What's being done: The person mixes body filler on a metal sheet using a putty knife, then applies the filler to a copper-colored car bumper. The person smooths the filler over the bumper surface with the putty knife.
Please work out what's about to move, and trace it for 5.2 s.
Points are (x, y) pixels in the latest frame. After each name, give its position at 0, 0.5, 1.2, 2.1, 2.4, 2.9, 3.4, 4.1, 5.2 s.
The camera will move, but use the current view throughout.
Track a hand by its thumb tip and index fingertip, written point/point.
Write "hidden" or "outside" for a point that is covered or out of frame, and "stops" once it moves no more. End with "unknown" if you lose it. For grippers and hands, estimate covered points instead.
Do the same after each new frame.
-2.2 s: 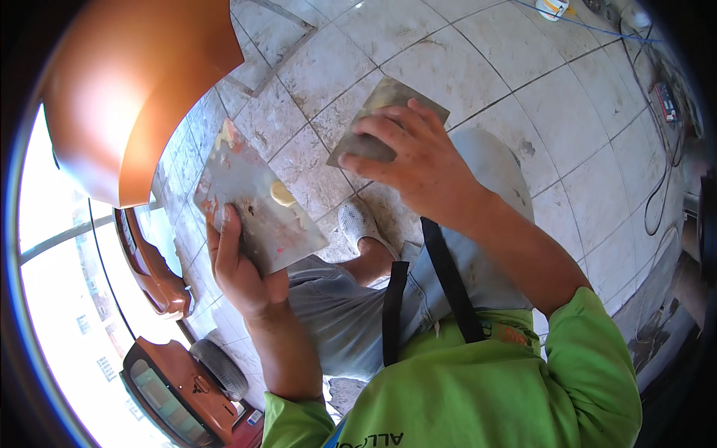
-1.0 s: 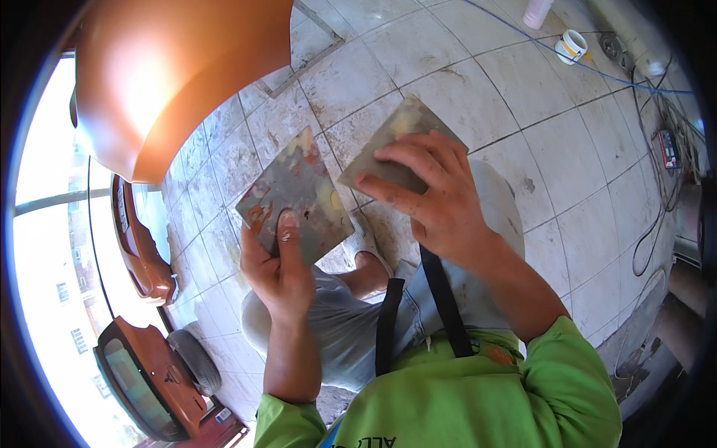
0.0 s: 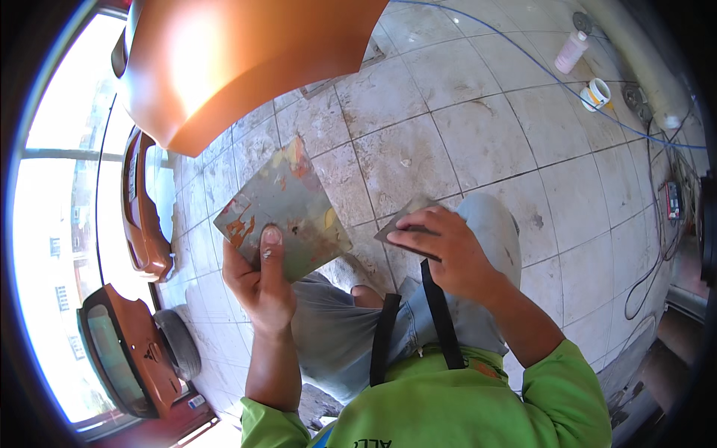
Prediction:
paint-stained metal mixing sheet: (282, 211) (300, 161) (299, 166) (289, 162) (289, 161) (282, 163) (360, 151) (292, 163) (285, 164)
wide steel putty knife: (412, 227) (395, 121) (376, 94) (365, 121) (375, 111) (390, 123) (412, 199) (368, 88) (379, 110)
left hand: (275, 231)/(267, 207) (279, 166)/(295, 158) (280, 164)/(290, 156) (265, 163)/(281, 160) (268, 166)/(282, 162) (263, 149)/(276, 152) (339, 150)/(348, 141) (271, 156)/(289, 153) (260, 160)/(270, 140)
right hand: (424, 252)/(396, 227) (389, 150)/(368, 112) (353, 117)/(331, 93) (332, 137)/(325, 114) (339, 129)/(330, 109) (370, 144)/(360, 115) (378, 222)/(367, 192) (360, 115)/(331, 83) (359, 138)/(334, 108)

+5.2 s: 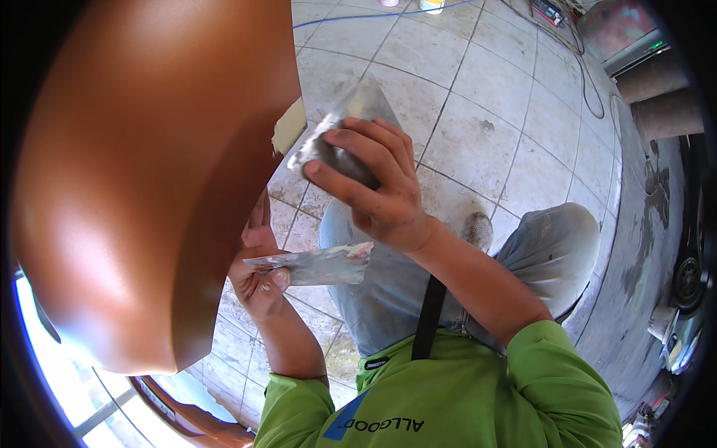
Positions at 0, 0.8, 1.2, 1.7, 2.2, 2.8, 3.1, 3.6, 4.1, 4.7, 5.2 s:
paint-stained metal mixing sheet: (314, 265) (312, 257) (317, 269) (318, 255) (316, 271) (313, 262) (310, 267) (334, 212) (340, 201) (314, 265) (311, 259)
wide steel putty knife: (347, 140) (350, 149) (317, 129) (341, 140) (318, 143) (319, 123) (313, 140) (394, 250) (424, 196) (318, 114) (352, 136)
left hand: (283, 286)/(276, 257) (282, 279)/(251, 222) (289, 293)/(256, 231) (291, 272)/(283, 241) (284, 288)/(271, 243) (287, 283)/(250, 221) (278, 274)/(266, 241) (307, 222)/(309, 204) (313, 214)/(309, 195) (266, 286)/(285, 271) (270, 269)/(274, 264)
right hand: (344, 183)/(309, 171) (332, 192)/(312, 174) (309, 181)/(277, 171) (332, 197)/(300, 181) (313, 189)/(279, 181) (316, 173)/(280, 165) (317, 180)/(281, 171) (404, 271)/(382, 269) (426, 242)/(387, 231) (325, 157)/(284, 147) (335, 179)/(313, 165)

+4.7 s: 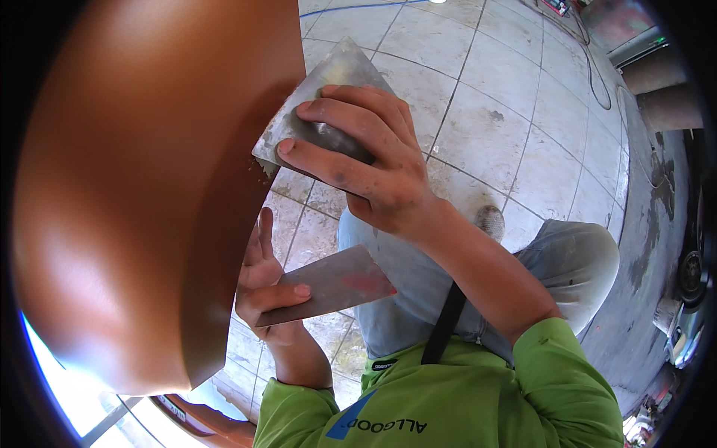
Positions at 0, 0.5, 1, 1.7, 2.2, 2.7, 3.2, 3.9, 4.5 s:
paint-stained metal mixing sheet: (328, 287) (324, 280) (324, 286) (318, 282) (327, 284) (325, 277) (381, 214) (335, 344) (315, 263)
wide steel putty knife: (325, 115) (363, 138) (318, 113) (334, 101) (317, 101) (327, 149) (447, 253) (440, 224) (321, 97)
left hand: (278, 315)/(297, 293) (280, 295)/(283, 286) (279, 316)/(286, 294) (286, 311)/(285, 287) (288, 308)/(292, 291) (285, 291)/(293, 288) (354, 227)/(331, 191) (285, 349)/(297, 308) (262, 187)/(248, 169)
right hand: (334, 163)/(286, 158) (345, 186)/(320, 173) (322, 161)/(284, 153) (333, 136)/(305, 119) (328, 154)/(283, 145) (325, 188)/(292, 185) (433, 289)/(429, 294) (441, 235)/(412, 215) (343, 134)/(286, 119)

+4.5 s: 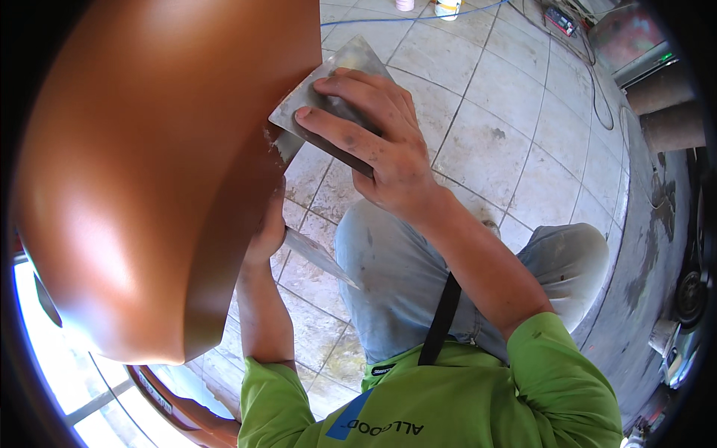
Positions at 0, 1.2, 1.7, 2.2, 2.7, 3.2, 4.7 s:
paint-stained metal mixing sheet: (316, 255) (308, 265) (305, 260) (304, 263) (311, 256) (350, 223) (307, 279)
wide steel putty knife: (334, 103) (335, 109) (359, 174) (324, 118) (389, 172) (452, 212) (319, 131)
left hand: (273, 182)/(262, 163) (272, 182)/(264, 154) (267, 183)/(266, 161) (276, 180)/(265, 152) (269, 181)/(263, 165) (330, 219)/(331, 205) (269, 223)/(280, 187)
right hand: (350, 138)/(303, 119) (334, 151)/(301, 126) (355, 198)/(327, 188) (324, 159)/(285, 136) (386, 192)/(373, 173) (456, 236)/(457, 186) (317, 172)/(285, 152)

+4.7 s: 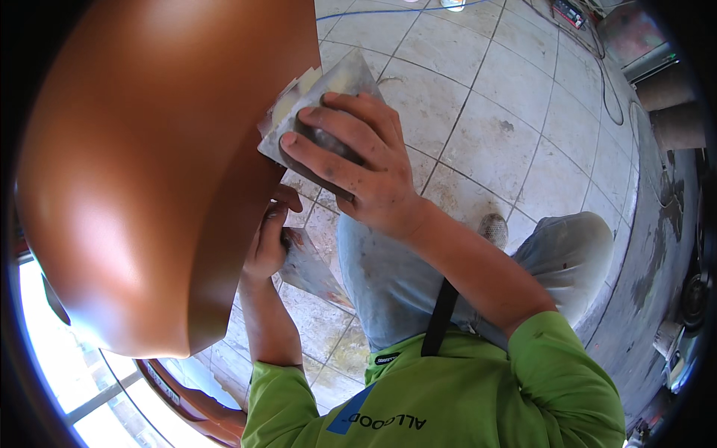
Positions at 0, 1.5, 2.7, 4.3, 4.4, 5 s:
paint-stained metal mixing sheet: (310, 269) (298, 259) (303, 254) (307, 273) stops
wide steel putty knife: (322, 123) (352, 146) (364, 143) (391, 106) (395, 107) (321, 103)
left hand: (274, 214)/(284, 178) (269, 195)/(280, 171) (267, 189)/(277, 176) (276, 207)/(290, 182) (275, 205)/(290, 180) (268, 203)/(284, 176)
right hand: (320, 164)/(287, 144) (335, 181)/(317, 169) (357, 177)/(328, 162) (392, 132)/(373, 96) (394, 135)/(375, 97) (322, 149)/(282, 126)

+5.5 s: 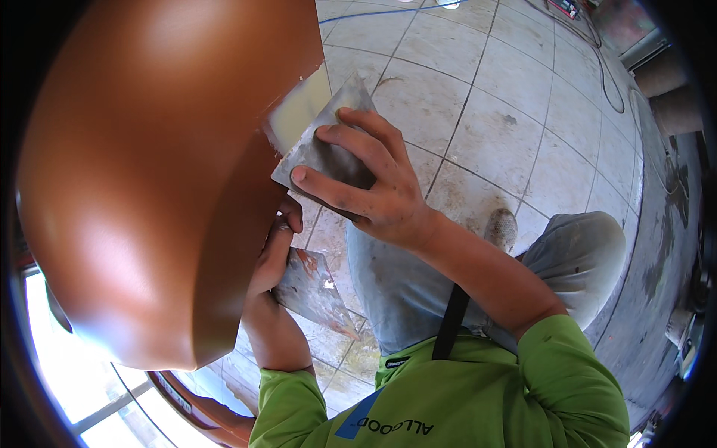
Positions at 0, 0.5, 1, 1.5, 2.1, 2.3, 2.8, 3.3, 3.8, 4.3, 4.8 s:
paint-stained metal mixing sheet: (311, 291) (314, 282) (379, 219) (395, 231) (407, 209) (397, 226) (446, 219) (424, 335) (384, 288) (359, 262) (365, 251)
wide steel putty knife: (330, 149) (374, 164) (475, 248) (467, 196) (472, 187) (496, 188) (466, 135) (463, 105) (172, 27) (110, 82) (132, 67)
left hand: (271, 223)/(285, 202) (280, 213)/(286, 180) (350, 211)/(357, 199) (363, 236)/(356, 208) (418, 224)/(383, 215) (407, 245)/(365, 244) (462, 254)/(414, 262) (425, 360)/(414, 348) (306, 277)/(306, 235) (277, 231)/(260, 199) (295, 215)/(282, 195)
right hand: (328, 191)/(296, 182) (381, 192)/(344, 179) (465, 276)/(459, 264) (477, 223)/(452, 190) (489, 221)/(463, 216) (523, 232)/(506, 227) (500, 171)/(470, 185) (490, 73)/(428, 80) (255, 31)/(129, 71) (150, 87)/(83, 125) (221, 39)/(89, 113)

